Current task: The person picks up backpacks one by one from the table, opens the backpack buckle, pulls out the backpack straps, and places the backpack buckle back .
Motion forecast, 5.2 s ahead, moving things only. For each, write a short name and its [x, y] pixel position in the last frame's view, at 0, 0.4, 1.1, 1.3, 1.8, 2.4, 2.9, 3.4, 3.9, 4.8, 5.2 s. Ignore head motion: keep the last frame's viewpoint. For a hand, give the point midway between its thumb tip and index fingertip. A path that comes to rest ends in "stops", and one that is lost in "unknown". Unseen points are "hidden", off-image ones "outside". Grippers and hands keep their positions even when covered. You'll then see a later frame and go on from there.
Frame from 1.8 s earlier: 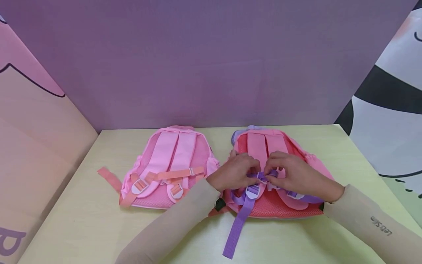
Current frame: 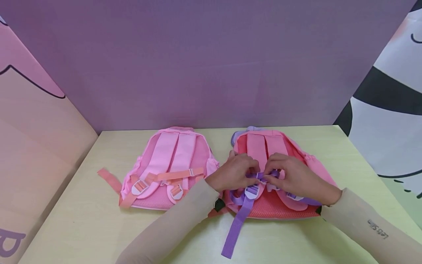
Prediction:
right hand: [270, 178] [269, 179] [272, 178] [271, 178] [271, 179] [273, 178] [278, 174] [280, 165] [291, 163] [299, 182] [290, 180]

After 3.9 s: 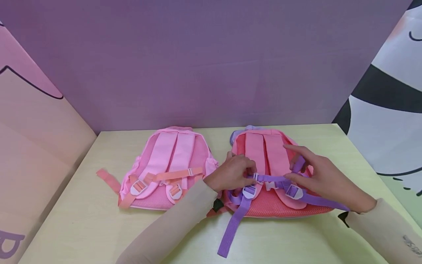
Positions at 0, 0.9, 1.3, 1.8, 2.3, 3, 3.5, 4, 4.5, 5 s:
right hand: [290, 162] [299, 181] [289, 179] [269, 179] [265, 179] [267, 179] [267, 177] [267, 176] [270, 176] [271, 175]

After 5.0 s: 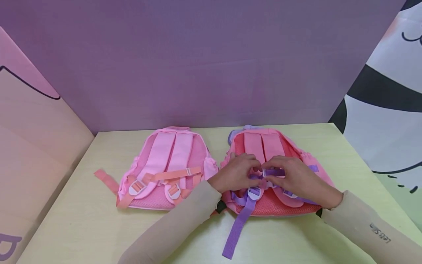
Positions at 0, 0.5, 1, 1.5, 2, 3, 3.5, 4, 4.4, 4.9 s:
right hand: [269, 174] [269, 174] [271, 174] [274, 174] [278, 174] [287, 175] [290, 174] [295, 173] [295, 173] [298, 173]

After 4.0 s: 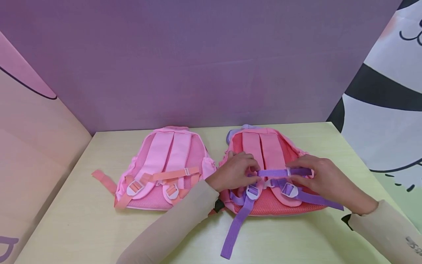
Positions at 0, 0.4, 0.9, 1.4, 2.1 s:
right hand: [293, 173] [293, 173] [296, 172] [301, 172] [310, 174]

